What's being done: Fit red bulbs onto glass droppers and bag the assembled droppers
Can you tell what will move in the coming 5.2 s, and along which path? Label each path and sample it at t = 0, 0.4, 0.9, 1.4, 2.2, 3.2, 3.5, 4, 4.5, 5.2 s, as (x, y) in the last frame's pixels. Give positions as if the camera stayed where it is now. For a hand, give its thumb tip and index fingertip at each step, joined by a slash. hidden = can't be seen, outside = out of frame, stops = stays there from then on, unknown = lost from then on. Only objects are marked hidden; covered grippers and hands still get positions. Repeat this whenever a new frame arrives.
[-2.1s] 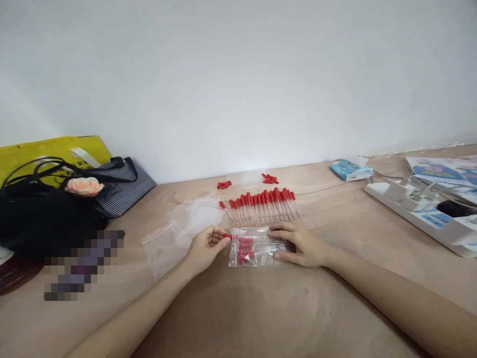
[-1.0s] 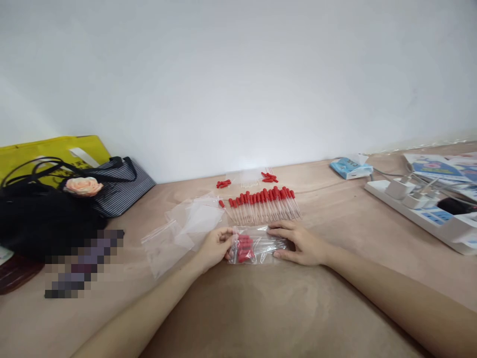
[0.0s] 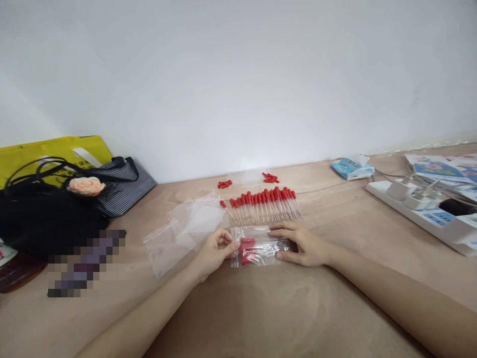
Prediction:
clear zip bag of red droppers: (259, 247) (260, 247) (260, 251) (259, 253) (257, 276) (311, 201) (312, 203) (310, 205) (317, 204) (317, 204)
clear zip bag: hidden hidden hidden hidden hidden (206, 216) (208, 217) (217, 227) (224, 226) (263, 254)
left hand: (244, 245)/(232, 243) (247, 243)/(233, 243) (245, 243)/(234, 235) (241, 241)/(238, 229) (266, 277)/(257, 240) (209, 226)/(205, 220) (205, 227)/(194, 214) (203, 214)/(200, 215) (221, 213)/(216, 212) (237, 230)/(235, 223)
right hand: (280, 259)/(268, 235) (280, 260)/(268, 234) (283, 263)/(268, 245) (278, 268)/(267, 252) (278, 265)/(266, 247) (312, 200)/(312, 197) (318, 202)/(320, 195) (305, 207)/(301, 203) (281, 242)/(276, 241) (270, 274)/(258, 254)

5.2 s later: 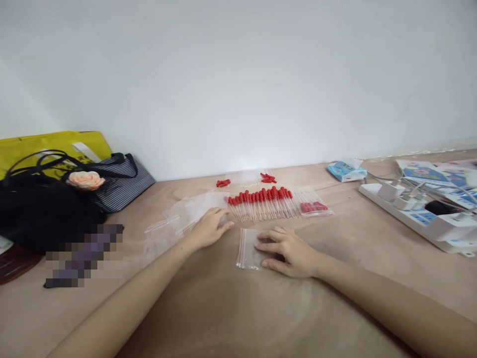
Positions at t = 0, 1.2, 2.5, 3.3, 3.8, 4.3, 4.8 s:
glass dropper with red bulb: hidden hidden (222, 235) (247, 248) (262, 251) (263, 252) (263, 245)

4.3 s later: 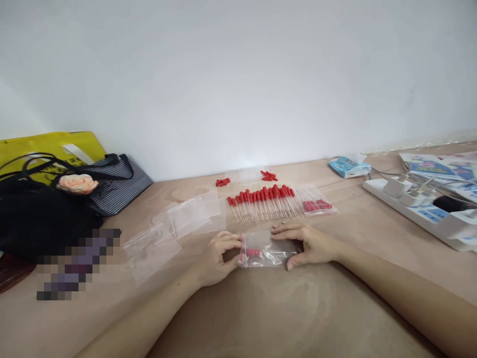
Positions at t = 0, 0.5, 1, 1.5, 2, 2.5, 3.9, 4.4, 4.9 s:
glass dropper with red bulb: (266, 255) (267, 247) (264, 248) (264, 247) (264, 247) (265, 246) (258, 245) stops
glass dropper with red bulb: (233, 210) (233, 210) (231, 208) (217, 240) (220, 238) (259, 255) stops
glass dropper with red bulb: hidden hidden hidden (234, 213) (234, 213) (234, 213) (229, 211) (212, 237) (241, 242)
left hand: (244, 256)/(251, 251) (227, 216)/(229, 216) (226, 185)/(224, 184) (202, 224)/(198, 223) (208, 229)/(204, 228) (242, 258)/(243, 258) (228, 191)/(225, 191) (202, 226)/(197, 223) (227, 242)/(221, 238)

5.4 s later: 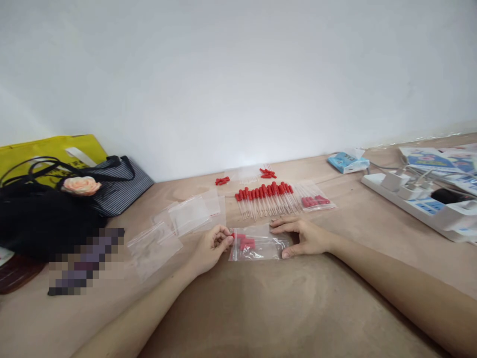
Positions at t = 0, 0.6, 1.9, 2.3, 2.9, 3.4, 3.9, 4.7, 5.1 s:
glass dropper with red bulb: (250, 238) (259, 236) (259, 232) (260, 232) (258, 233) (258, 233) hidden hidden hidden
glass dropper with red bulb: (240, 206) (240, 206) (240, 206) (241, 202) (213, 230) (222, 236) (236, 240) (245, 241) (247, 252)
left hand: (234, 238)/(230, 239) (237, 235)/(244, 230) (246, 190)/(243, 188) (247, 180)/(245, 185) (199, 213)/(197, 218) (211, 224)/(209, 227) (223, 242)/(219, 239) (231, 245)/(233, 242) (232, 255)/(242, 256)
right hand: (285, 260)/(270, 234) (283, 257)/(269, 234) (281, 253)/(269, 233) (281, 254)/(268, 233) (281, 253)/(269, 233) (282, 252)/(269, 233) (274, 247)/(265, 229) (272, 252)/(264, 232) (273, 247)/(264, 235)

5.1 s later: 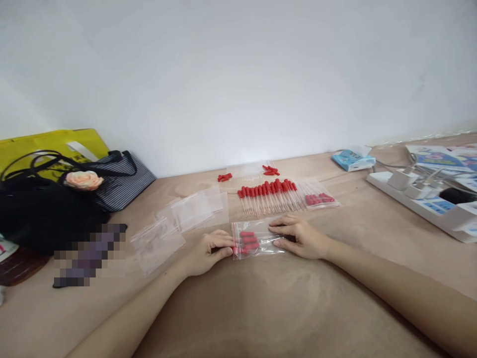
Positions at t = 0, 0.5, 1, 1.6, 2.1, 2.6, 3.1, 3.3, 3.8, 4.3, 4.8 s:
glass dropper with red bulb: (251, 250) (252, 243) (254, 253) (251, 246) (257, 245) (264, 243) stops
glass dropper with red bulb: (243, 204) (243, 204) (243, 204) (243, 204) (243, 204) (243, 204) (242, 202) (240, 198) (209, 224) (216, 227) (221, 228)
left hand: (235, 251)/(245, 253) (232, 250)/(235, 248) (236, 255)/(249, 256) (234, 249)/(242, 245) (239, 245)/(240, 246) (230, 214)/(228, 217) (244, 183)/(242, 182) (238, 176)/(237, 181) (194, 214)/(187, 214) (204, 217)/(201, 216) (211, 220)/(207, 219)
right hand: (277, 244)/(267, 232) (277, 241)/(269, 231) (277, 248)/(269, 231) (284, 247)/(273, 228) stops

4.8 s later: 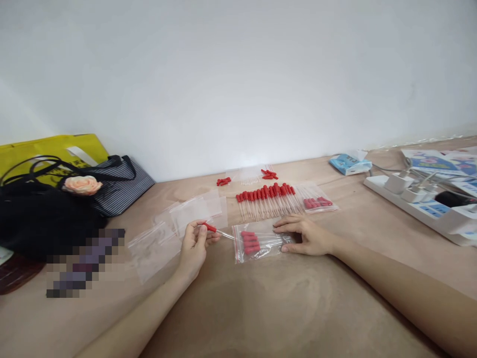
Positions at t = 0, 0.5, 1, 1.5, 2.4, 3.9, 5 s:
glass dropper with red bulb: (220, 233) (220, 234) (227, 237) (246, 241) (259, 240) hidden hidden
left hand: (210, 225)/(206, 224) (217, 237)/(205, 230) (218, 236)/(215, 232) (234, 243)/(231, 239) (244, 238)/(240, 243) (246, 256)/(248, 242) (239, 236)/(236, 242)
right hand: (285, 254)/(273, 234) (284, 254)/(272, 234) (284, 255)/(272, 233) (284, 254)/(272, 233) (282, 258)/(269, 234) (282, 249)/(271, 236) (266, 223)/(270, 250)

